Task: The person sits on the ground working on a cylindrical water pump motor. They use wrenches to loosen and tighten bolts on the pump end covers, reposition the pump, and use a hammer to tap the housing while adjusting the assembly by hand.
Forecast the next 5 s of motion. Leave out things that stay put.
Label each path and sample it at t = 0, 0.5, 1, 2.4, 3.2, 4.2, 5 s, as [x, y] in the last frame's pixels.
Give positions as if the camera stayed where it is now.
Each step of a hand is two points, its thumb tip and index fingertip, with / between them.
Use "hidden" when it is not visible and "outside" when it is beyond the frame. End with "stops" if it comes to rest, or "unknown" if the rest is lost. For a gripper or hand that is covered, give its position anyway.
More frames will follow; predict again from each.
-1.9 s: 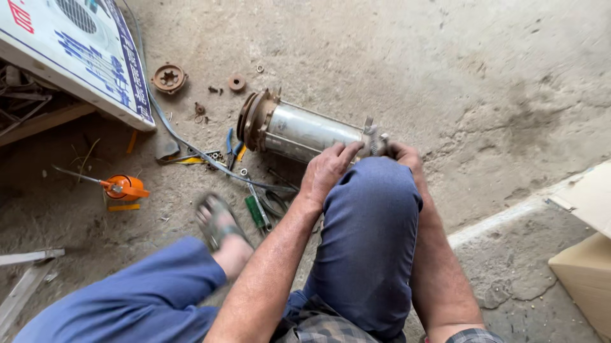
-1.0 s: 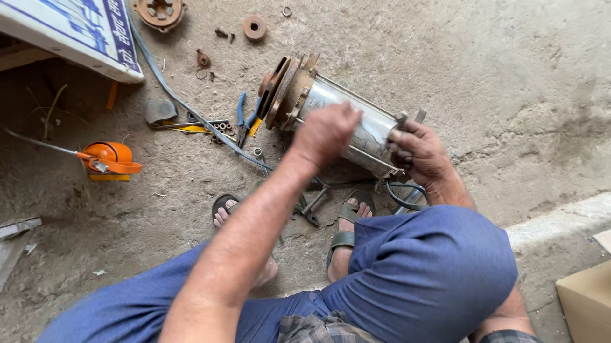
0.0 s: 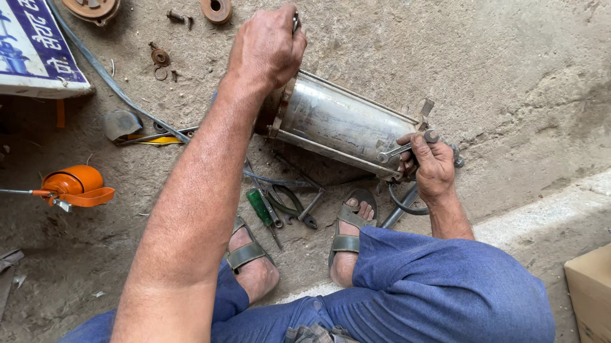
cylindrical steel pump motor: [338, 122] [340, 121] [345, 117] [347, 114] [348, 116] [348, 117] [331, 113]
dark steel wrench: [294, 25] [292, 48] [284, 50] [292, 39] [293, 40] [292, 37] [268, 35]
shiny open-ended wrench: [405, 148] [478, 132] [453, 133] [469, 118] [458, 115] [450, 131] [458, 131]
left hand: [300, 27]/[291, 26] [304, 45]/[291, 51] [301, 40]/[288, 53] [307, 36]/[294, 45] [306, 38]/[294, 49] [305, 36]/[295, 49] [281, 38]/[277, 51]
right hand: [419, 137]/[403, 142] [487, 128]/[475, 126] [453, 131]/[454, 128] [470, 107]/[462, 113] [453, 108]/[446, 115] [452, 123]/[452, 119] [459, 127]/[455, 124]

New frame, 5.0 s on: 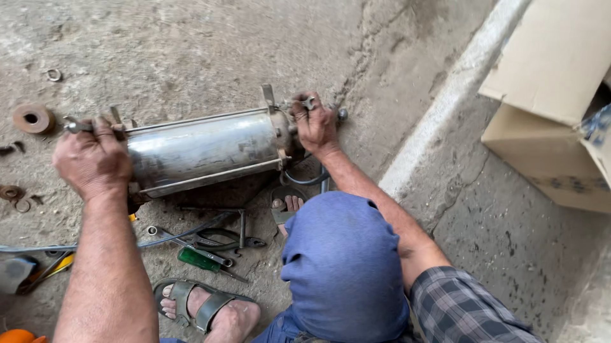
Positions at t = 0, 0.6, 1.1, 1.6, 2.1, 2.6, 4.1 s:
dark steel wrench: [82, 127] [76, 134] [79, 121] [92, 119] [93, 114] [96, 111] [101, 110]
shiny open-ended wrench: [300, 104] [295, 109] [291, 118] [295, 118] [298, 92] [309, 79] [300, 102]
left hand: [96, 123]/[105, 134] [92, 127]/[99, 134] [94, 115]/[102, 138] [105, 117]/[111, 135] [107, 111]/[110, 128] [110, 111]/[113, 130] [113, 108]/[113, 125]
right hand: [296, 101]/[296, 100] [290, 108]/[292, 104] [285, 119]/[288, 110] [287, 120]/[293, 111] [290, 79]/[292, 92] [303, 67]/[301, 86] [293, 97]/[298, 96]

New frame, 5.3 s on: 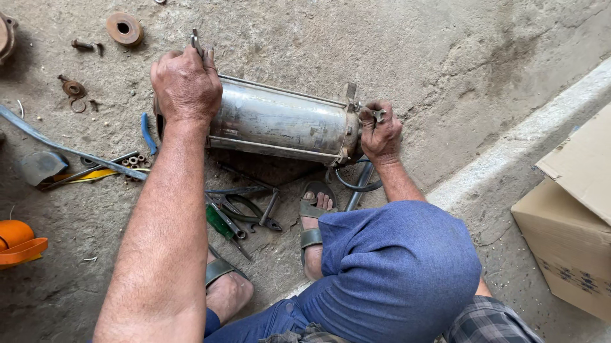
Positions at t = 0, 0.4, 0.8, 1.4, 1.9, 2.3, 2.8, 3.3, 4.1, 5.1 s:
dark steel wrench: [198, 46] [204, 47] [204, 45] [210, 50] [208, 43] [204, 48] [199, 55] [212, 25] hidden [201, 23]
shiny open-ended wrench: [370, 113] [376, 92] [392, 86] [369, 80] [356, 81] [362, 96] [384, 109] [370, 112] [381, 72] [366, 112]
left hand: [209, 49]/[200, 61] [211, 53]/[203, 61] [210, 53]/[205, 65] [211, 50]/[211, 61] [215, 41]/[209, 49] [212, 81]/[205, 73] [216, 55]/[198, 61] [212, 54]/[206, 53] [216, 53]/[205, 48] [208, 51]/[198, 55]
right hand: [363, 109]/[371, 109] [374, 80]/[366, 95] [392, 71]/[383, 86] [361, 67]/[358, 82] [352, 60]/[350, 78] [361, 72]/[358, 87] [383, 107]/[382, 108] [373, 109]/[375, 108] [385, 53]/[371, 69] [364, 108]/[364, 108]

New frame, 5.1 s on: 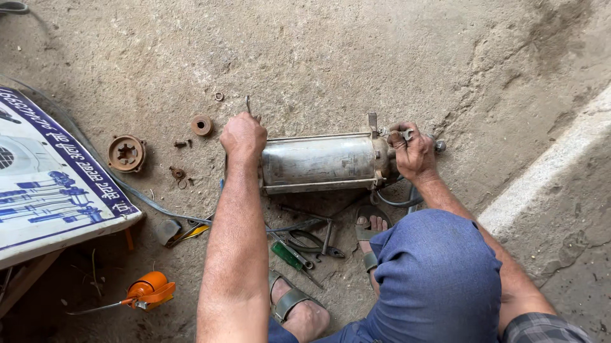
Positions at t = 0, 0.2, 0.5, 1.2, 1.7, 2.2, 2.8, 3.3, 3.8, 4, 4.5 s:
cylindrical steel pump motor: [313, 162] [313, 162] [314, 163] [312, 162] [312, 165] [312, 163] [319, 163] [334, 170] [341, 169] [342, 164] [343, 153]
dark steel wrench: [248, 107] [248, 108] [248, 108] [247, 135] [245, 113] [246, 127] [247, 111] [223, 87] [259, 102] [258, 96] [251, 86]
shiny open-ended wrench: [396, 133] [395, 134] [391, 126] [405, 96] [394, 125] [403, 98] [392, 119] [404, 111] [418, 136] [420, 125] [419, 110]
left hand: [256, 124]/[250, 129] [258, 123]/[249, 128] [260, 122]/[251, 130] [254, 134]/[248, 135] [256, 126]/[248, 134] [251, 132]/[249, 136] [260, 116]/[250, 126] [237, 86]/[238, 104] [271, 112]/[263, 123] [271, 105]/[260, 119] [266, 107]/[255, 109]
right hand: [392, 131]/[394, 130] [391, 132]/[393, 129] [387, 125]/[391, 123] [404, 84]/[396, 99] [390, 121]/[388, 125] [402, 86]/[397, 109] [385, 114]/[387, 118] [396, 106]/[397, 119] [403, 131]/[412, 134] [403, 121]/[412, 126] [405, 106]/[410, 112]

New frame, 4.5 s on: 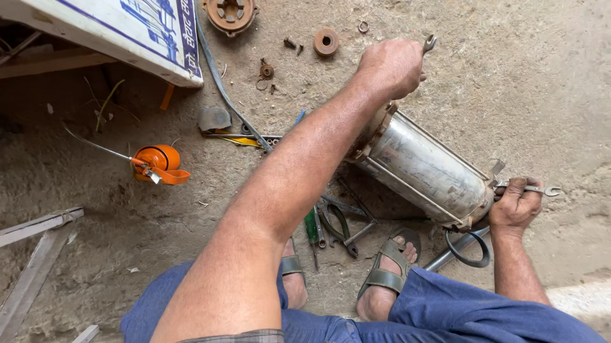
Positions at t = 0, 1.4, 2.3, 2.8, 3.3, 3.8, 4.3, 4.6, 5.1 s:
cylindrical steel pump motor: [420, 169] [392, 161] [375, 156] [363, 152] [363, 149] [369, 152] stops
dark steel wrench: [427, 47] [395, 93] [375, 78] [365, 77] [364, 76] [369, 77] [371, 80] [374, 78] [376, 76]
shiny open-ended wrench: [528, 188] [506, 204] [492, 199] [530, 174] [492, 163] [507, 198] [501, 176] [505, 170] [490, 166]
left hand: [422, 80]/[404, 71] [403, 97]/[387, 96] [383, 85]/[369, 94] [376, 81]/[360, 94] [373, 83]/[359, 95] [379, 84]/[362, 97] [383, 85]/[365, 98] stops
right hand: [520, 175]/[515, 182] [497, 199]/[500, 193] [490, 196]/[492, 194] [536, 168]/[517, 169] [496, 154]/[483, 164] [509, 194]/[506, 193] [507, 167]/[488, 174] [534, 156]/[508, 161] [504, 152]/[488, 165]

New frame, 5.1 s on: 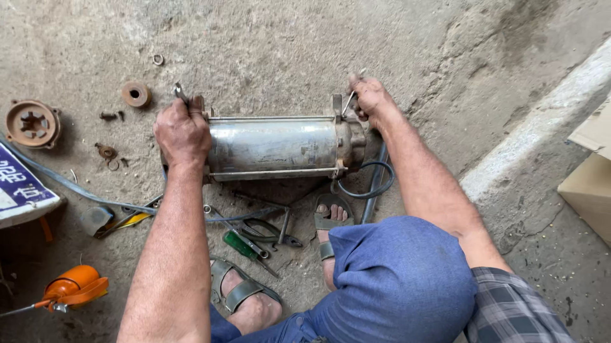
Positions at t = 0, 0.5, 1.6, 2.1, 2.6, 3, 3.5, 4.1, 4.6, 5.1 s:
shiny open-ended wrench: [352, 93] [357, 94] [350, 93] [349, 94] [350, 93] [351, 89] [354, 91] [350, 91] [347, 91] [362, 102]
right hand: [353, 75]/[351, 93] [354, 76]/[351, 96] [349, 78]/[348, 98] [344, 79]/[343, 97] [344, 85]/[346, 98] [344, 84]/[347, 101] [347, 83]/[351, 98] [343, 77]/[345, 93] [337, 76]/[342, 95] [359, 95]/[358, 111]

